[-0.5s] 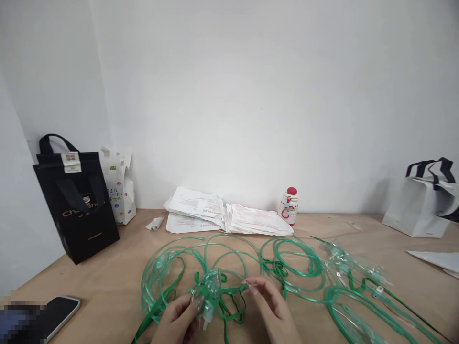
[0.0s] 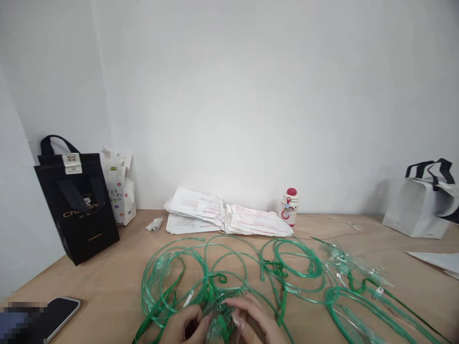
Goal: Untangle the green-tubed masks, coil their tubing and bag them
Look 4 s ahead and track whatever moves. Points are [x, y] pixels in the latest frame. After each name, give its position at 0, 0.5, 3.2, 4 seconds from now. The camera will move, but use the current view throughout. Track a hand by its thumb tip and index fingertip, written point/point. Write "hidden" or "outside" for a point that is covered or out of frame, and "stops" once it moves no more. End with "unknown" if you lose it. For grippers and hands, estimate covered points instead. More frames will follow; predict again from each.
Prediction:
clear green oxygen mask with strap: [217, 320] [217, 316] [218, 310] [209, 306]
metal nose clip: [223, 305] [226, 314] hidden hidden
right hand: [238, 316]/[225, 302] [237, 313]/[229, 321] [247, 292]/[255, 303] [253, 293]/[250, 292]

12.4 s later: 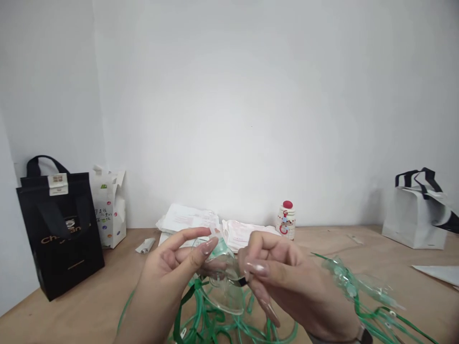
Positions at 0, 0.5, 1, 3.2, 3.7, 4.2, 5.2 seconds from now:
clear green oxygen mask with strap: [223, 274] [225, 259] [218, 278] [191, 269] [214, 257] [215, 254] [218, 263]
metal nose clip: [240, 281] [248, 267] [257, 318] [227, 296] [237, 279] [242, 270] [244, 281]
left hand: [214, 243]/[211, 232] [242, 310]/[195, 208] [216, 273]/[190, 224] [215, 290]/[165, 220] [228, 269]/[189, 223] [228, 267]/[193, 229] [230, 283]/[191, 229]
right hand: [251, 256]/[256, 268] [259, 244]/[264, 258] [269, 274]/[255, 242] [236, 249]/[211, 281] [244, 249]/[246, 270] [235, 280]/[247, 274] [236, 290]/[233, 279]

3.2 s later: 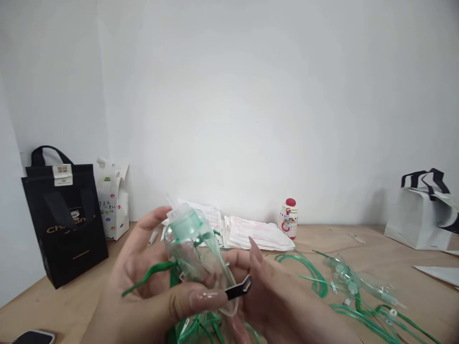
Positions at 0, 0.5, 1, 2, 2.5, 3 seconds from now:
clear green oxygen mask with strap: [201, 260] [224, 250] [225, 246] [228, 255] [230, 262] [219, 288]
metal nose clip: [239, 288] [248, 271] [253, 263] [256, 273] [256, 272] [262, 279]
left hand: [228, 281]/[172, 211] [239, 261]/[196, 215] [238, 259]/[201, 222] [240, 276]/[199, 222] [238, 274]/[198, 241] [161, 225]/[206, 233]
right hand: [248, 242]/[221, 273] [255, 242]/[257, 263] [248, 271]/[259, 267] [250, 281]/[247, 271] [260, 275]/[264, 279] [262, 278]/[256, 289]

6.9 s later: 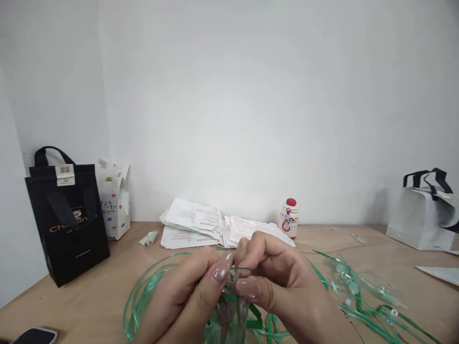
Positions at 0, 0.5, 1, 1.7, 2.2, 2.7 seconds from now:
clear green oxygen mask with strap: [228, 311] [232, 314] [231, 312] [219, 306] [232, 306] [244, 305]
metal nose clip: [231, 286] [239, 296] [249, 308] [231, 290] [241, 286] [240, 291]
right hand: [240, 287]/[253, 275] [277, 255]/[249, 277] [245, 285]/[245, 285] [243, 262]/[253, 281] [244, 281]/[249, 291] [247, 264]/[256, 283]

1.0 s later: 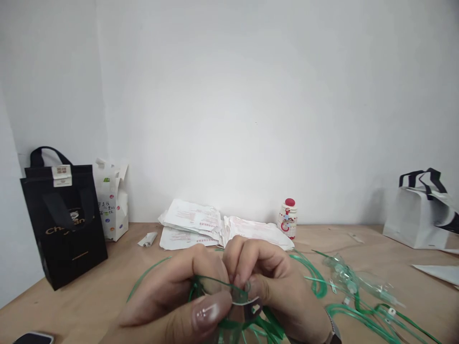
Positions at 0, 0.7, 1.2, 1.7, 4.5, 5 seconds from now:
clear green oxygen mask with strap: [229, 313] [217, 308] [231, 307] [243, 306] [238, 312] [240, 316]
metal nose clip: [247, 310] [230, 292] [239, 287] [239, 292] [243, 292] [244, 300]
left hand: [216, 292]/[218, 317] [216, 284]/[204, 312] [231, 290]/[211, 310] [239, 291]/[245, 269] unknown
right hand: [243, 286]/[244, 286] [242, 263]/[252, 282] [243, 282]/[248, 292] [246, 265]/[254, 284] [249, 261]/[249, 298] [247, 265]/[244, 294]

